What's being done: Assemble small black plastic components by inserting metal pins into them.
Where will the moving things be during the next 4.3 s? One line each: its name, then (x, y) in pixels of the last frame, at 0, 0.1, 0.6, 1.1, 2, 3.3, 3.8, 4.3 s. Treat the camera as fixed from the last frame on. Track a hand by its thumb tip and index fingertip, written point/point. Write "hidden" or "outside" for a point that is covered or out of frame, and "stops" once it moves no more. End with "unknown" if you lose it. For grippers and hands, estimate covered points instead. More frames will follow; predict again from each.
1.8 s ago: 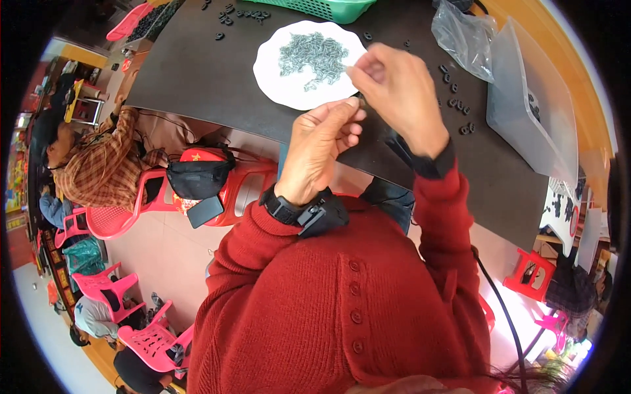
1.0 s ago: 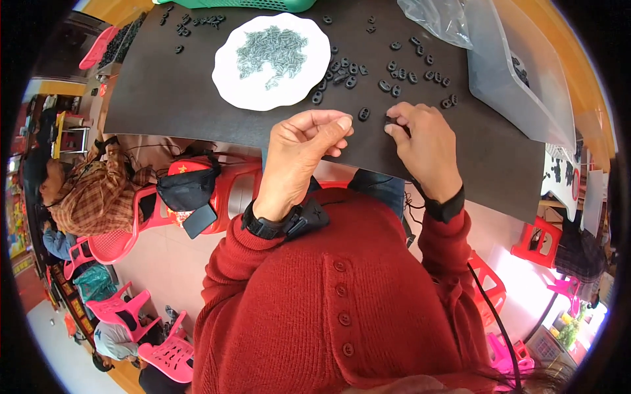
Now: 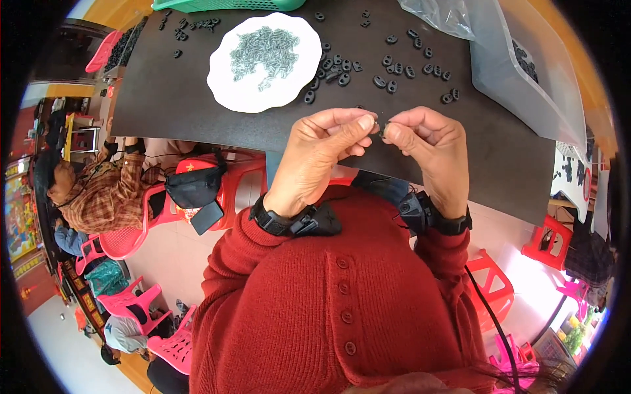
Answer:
small metal spring pin: (376, 121) (380, 121) (377, 113) (382, 119) (372, 120) (380, 127) (383, 133) (377, 126)
black plastic cord-lock plunger: (385, 133) (386, 128) (391, 120) (387, 121) (384, 123) (387, 128) (388, 135) (384, 127)
left hand: (359, 131)/(366, 127) (364, 132)/(371, 127) (360, 126)/(368, 120) (367, 131)/(372, 125) (356, 133)/(365, 124) (365, 139)/(371, 137) (372, 144)/(374, 144) (357, 134)/(368, 139)

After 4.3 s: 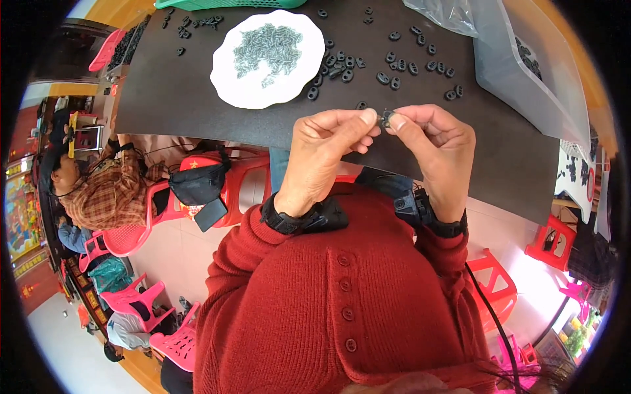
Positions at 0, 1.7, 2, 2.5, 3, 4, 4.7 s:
small metal spring pin: (380, 117) (389, 119) (436, 121) (448, 130) (441, 127) (412, 138) (411, 148)
black plastic cord-lock plunger: (386, 118) (400, 121) (446, 123) (457, 132) (450, 128) (421, 138) (419, 148)
black oval two-hole cord-lock housing: (362, 105) (362, 105) (362, 105) (374, 110) (408, 120) (405, 135) (403, 149)
left hand: (359, 125)/(371, 130) (357, 132)/(367, 134) (284, 119)/(279, 113) (370, 128)/(361, 112) (404, 138)/(399, 113) (403, 165)/(397, 129) (402, 177)/(397, 144)
right hand: (395, 130)/(392, 127) (406, 133)/(404, 128) (452, 138)/(448, 131) (463, 147)/(461, 140) (456, 141)/(453, 136) (427, 149)/(425, 145) (425, 159)/(423, 157)

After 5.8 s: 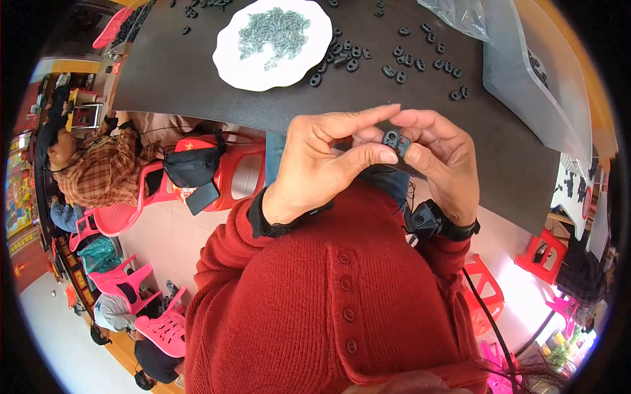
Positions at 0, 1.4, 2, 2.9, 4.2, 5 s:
black plastic cord-lock plunger: (403, 146) (380, 131) (396, 138) (383, 138) stops
black oval two-hole cord-lock housing: (391, 139) (376, 117) (385, 124) (372, 126) stops
left hand: (389, 169)/(391, 120) (360, 129)/(373, 145) (367, 131)/(380, 161) (357, 140)/(372, 166) (355, 135)/(367, 168) (356, 135)/(368, 166)
right hand: (399, 160)/(394, 130) (368, 153)/(369, 114) (398, 163)/(373, 120) (379, 168)/(370, 109) (369, 157)/(370, 118) (370, 161)/(371, 118)

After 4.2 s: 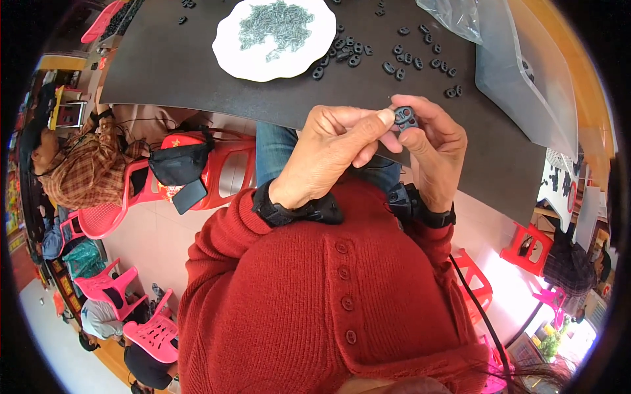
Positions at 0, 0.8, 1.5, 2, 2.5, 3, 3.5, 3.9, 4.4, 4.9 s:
black plastic cord-lock plunger: (409, 124) (408, 126) (412, 131) (415, 136) (416, 136) hidden hidden hidden hidden hidden
black oval two-hole cord-lock housing: (403, 115) (403, 117) (410, 121) (413, 128) (414, 128) (413, 120) (415, 106) (429, 108) (452, 113) hidden
left hand: (381, 124)/(389, 156) (382, 124)/(390, 154) (388, 129)/(396, 158) (391, 130)/(401, 153) (393, 132)/(400, 159) (391, 128)/(405, 136) (395, 114)/(403, 133) (409, 114)/(413, 140) (430, 123)/(430, 151) (394, 112)/(403, 123)
right hand: (395, 145)/(395, 109) (394, 148)/(393, 109) (403, 154)/(399, 114) (402, 160)/(404, 122) (403, 155)/(404, 124) (403, 140)/(403, 119) (408, 143)/(414, 93) (420, 138)/(429, 103) (443, 135)/(451, 111) (569, 97)/(571, 89)

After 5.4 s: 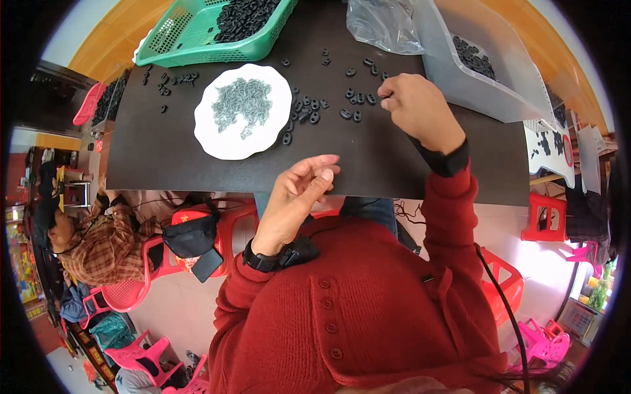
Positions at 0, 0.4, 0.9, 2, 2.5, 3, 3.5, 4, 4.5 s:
black oval two-hole cord-lock housing: hidden hidden hidden (337, 129) (338, 136) (332, 120) (333, 96) stops
black plastic cord-lock plunger: hidden hidden hidden (325, 127) (331, 127) (341, 131) (341, 156) (338, 160) (344, 159)
left hand: (326, 179)/(334, 170) (318, 192)/(329, 186) (307, 180)/(315, 173) (313, 147)/(318, 142) (311, 152)/(320, 145) (312, 154)/(313, 143) (335, 178)/(335, 164) (328, 168)/(329, 149) (337, 169)/(334, 148)
right hand: (387, 107)/(386, 101) (354, 109)/(353, 101) (344, 101)/(348, 98) (324, 129)/(330, 136) (333, 128)/(338, 134) (344, 134)/(351, 143) (345, 167)/(348, 173) (348, 169)/(339, 164) (352, 169)/(347, 165)

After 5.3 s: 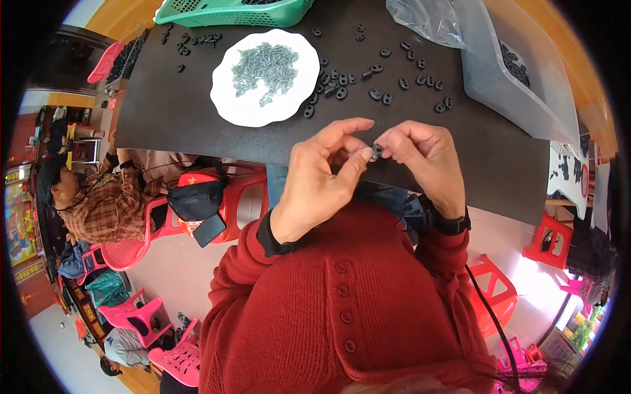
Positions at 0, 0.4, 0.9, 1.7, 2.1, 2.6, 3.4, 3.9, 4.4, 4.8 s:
black plastic cord-lock plunger: (376, 152) (364, 147) (355, 159) (379, 147) (376, 156) (373, 148) (382, 142) (394, 155) (370, 165) (362, 155)
small metal spring pin: hidden hidden hidden hidden hidden (248, 106) (372, 139) (381, 155) hidden hidden
left hand: (364, 162)/(362, 134) (351, 162)/(353, 156) (343, 168)/(338, 161) (251, 116)/(242, 116) (244, 112)/(240, 113) (237, 110)/(243, 107) (356, 152)/(365, 144) (370, 171)/(374, 156) (349, 170)/(364, 158) (347, 166)/(352, 152)
right hand: (386, 150)/(378, 150) (373, 156)/(373, 154) (365, 166)/(366, 169) (390, 156)/(389, 160) (388, 166)/(387, 169) (384, 158)/(381, 163) (391, 154)/(387, 157) (399, 168)/(398, 168) (377, 173)/(368, 164) (365, 157)/(359, 155)

